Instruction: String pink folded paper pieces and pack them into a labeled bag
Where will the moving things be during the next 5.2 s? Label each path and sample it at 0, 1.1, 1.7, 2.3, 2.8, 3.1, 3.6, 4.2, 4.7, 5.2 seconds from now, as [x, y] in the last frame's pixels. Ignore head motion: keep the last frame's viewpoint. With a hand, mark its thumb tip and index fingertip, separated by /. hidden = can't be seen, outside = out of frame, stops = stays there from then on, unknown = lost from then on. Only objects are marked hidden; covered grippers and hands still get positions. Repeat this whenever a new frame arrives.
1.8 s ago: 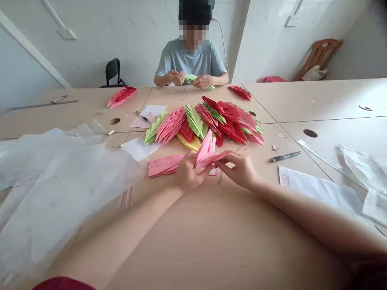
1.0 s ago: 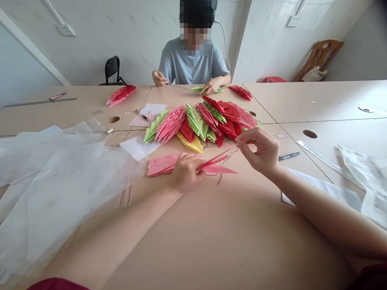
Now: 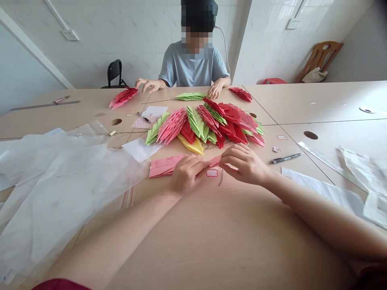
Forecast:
pink folded paper pieces: [213, 162] [217, 173] [216, 166] [215, 172] [214, 174] [211, 158] [212, 160] [210, 164] [209, 160] [214, 160]
left hand: [210, 169]/[214, 164] [212, 176]/[216, 176] [209, 170]/[210, 169] [211, 176]/[214, 174] [213, 176]/[213, 175] [208, 165]/[207, 165] [213, 172]/[205, 179] [214, 179]/[211, 171] [199, 161]/[199, 164] [205, 167]/[207, 163]
right hand: [223, 165]/[221, 166] [220, 173]/[218, 174] [223, 168]/[216, 163] [220, 170]/[218, 174] [222, 169]/[218, 173] [227, 158]/[225, 133] [220, 161]/[220, 168] [217, 169]/[217, 170] [231, 154]/[230, 160] [220, 162]/[227, 173]

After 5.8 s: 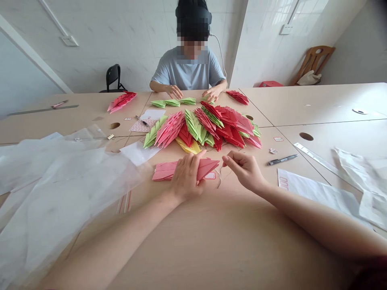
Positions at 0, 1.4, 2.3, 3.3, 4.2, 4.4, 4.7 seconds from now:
pink folded paper pieces: [206, 167] [221, 153] stops
long stack of pink folded paper: [166, 171] [189, 160] [190, 162] [190, 159] [191, 164] stops
left hand: [201, 177]/[205, 152] [198, 169]/[186, 161] [193, 159]/[183, 164] [194, 158]/[183, 163] [194, 167]/[187, 167] [193, 165]/[186, 166] [192, 164]/[187, 168]
right hand: [224, 159]/[226, 170] [231, 149]/[236, 158] [232, 147]/[235, 158] [231, 146]/[245, 155] stops

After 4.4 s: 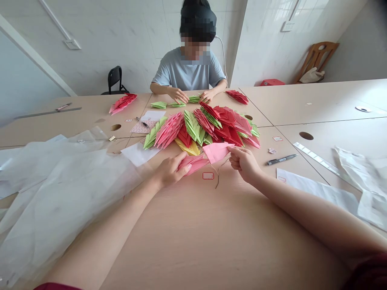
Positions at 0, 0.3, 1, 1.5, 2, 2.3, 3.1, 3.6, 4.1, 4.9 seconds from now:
long stack of pink folded paper: [189, 165] [189, 165] [189, 165] [186, 161] [181, 157] [181, 157] [184, 158] [191, 162] [195, 165] [191, 166]
left hand: [191, 165]/[185, 167] [191, 165]/[185, 168] [191, 167]/[186, 168] [189, 163]/[184, 161] [187, 163]/[180, 153] [187, 162]/[179, 153] [187, 164]/[178, 153] [196, 172]/[187, 153] [204, 175]/[198, 155] [202, 175]/[197, 159]
right hand: [228, 147]/[241, 156] [228, 146]/[242, 156] [228, 147]/[242, 156] [227, 147]/[242, 157] [221, 154]/[224, 158] [224, 155]/[226, 139] [225, 161]/[217, 160] [220, 163]/[219, 153] [220, 154]/[221, 160] [234, 146]/[229, 158]

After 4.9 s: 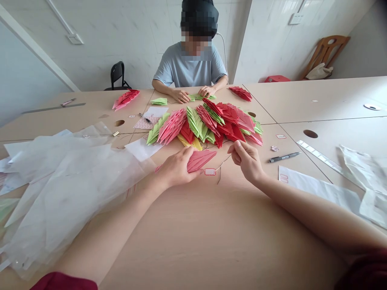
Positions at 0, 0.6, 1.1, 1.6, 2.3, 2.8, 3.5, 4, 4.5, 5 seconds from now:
long stack of pink folded paper: [193, 162] [183, 168] [180, 156] [186, 150] [186, 145] [188, 147] [197, 157] [191, 147] [200, 151] [211, 160]
thin string: [221, 167] [226, 161] [228, 158] [231, 156] [233, 153] [231, 157] stops
left hand: [204, 170]/[199, 154] [193, 153]/[203, 154] [183, 140]/[185, 140] [171, 133]/[184, 129] [191, 141]/[197, 139] [189, 141]/[194, 140] [191, 143]/[206, 141] [184, 140]/[201, 150] [201, 149]/[202, 147] [207, 157]/[213, 152]
right hand: [237, 142]/[231, 154] [250, 136]/[240, 146] [239, 138]/[236, 148] [205, 184]/[206, 188] [216, 163]/[214, 177] [207, 190]/[208, 203] [210, 188]/[208, 197] [208, 196]/[212, 201] [214, 191]/[212, 187] [220, 173]/[219, 174]

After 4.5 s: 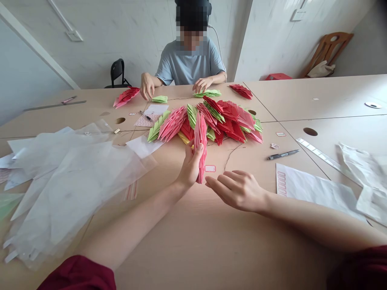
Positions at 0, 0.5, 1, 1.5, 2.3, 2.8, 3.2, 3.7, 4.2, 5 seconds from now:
long stack of pink folded paper: [200, 147] [211, 156] [214, 158] [216, 156] [195, 178] [195, 178] [195, 178] [195, 178] [200, 172] [237, 182]
thin string: [229, 155] [230, 152] [224, 171] [224, 169] [233, 145] stops
translucent plastic bag: hidden hidden hidden hidden hidden [93, 183] [93, 183] [94, 194] [90, 182] [161, 188]
left hand: [201, 145]/[202, 143] [207, 153]/[212, 148] [223, 171]/[216, 151] [223, 173]/[220, 151] [193, 158]/[197, 149] [111, 147]/[117, 141] [115, 176]/[103, 156] [112, 177]/[108, 167] [112, 167]/[117, 168] [180, 164]/[178, 171]
right hand: [213, 186]/[211, 182] [219, 169]/[218, 170] [225, 156]/[226, 157] [228, 147]/[231, 150] [222, 184]/[209, 155] [207, 191]/[199, 163] [205, 187]/[197, 165] [214, 189]/[203, 161] [218, 176]/[218, 171] [254, 194]/[237, 173]

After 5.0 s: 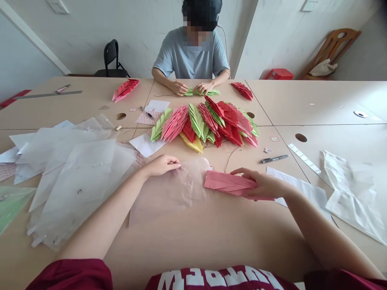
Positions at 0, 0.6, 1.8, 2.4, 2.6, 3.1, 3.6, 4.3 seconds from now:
long stack of pink folded paper: [233, 184] [220, 187] [199, 184] [191, 192] [190, 191] [194, 188] stops
translucent plastic bag: [169, 190] [182, 185] [194, 179] [193, 179] [193, 178] [193, 174] [194, 176] [195, 178]
left hand: [183, 166]/[180, 171] [193, 162]/[190, 168] [201, 156]/[199, 159] [202, 157]/[200, 159] [202, 157]/[201, 160] [194, 191]/[192, 167] [198, 195]/[191, 172] [197, 194]/[196, 174]
right hand: [246, 194]/[233, 175] [230, 181]/[218, 177] [224, 175]/[216, 172] [226, 180]/[216, 185] [226, 179]/[220, 185] [223, 181]/[212, 185] [223, 179]/[222, 184] [193, 211]/[195, 179]

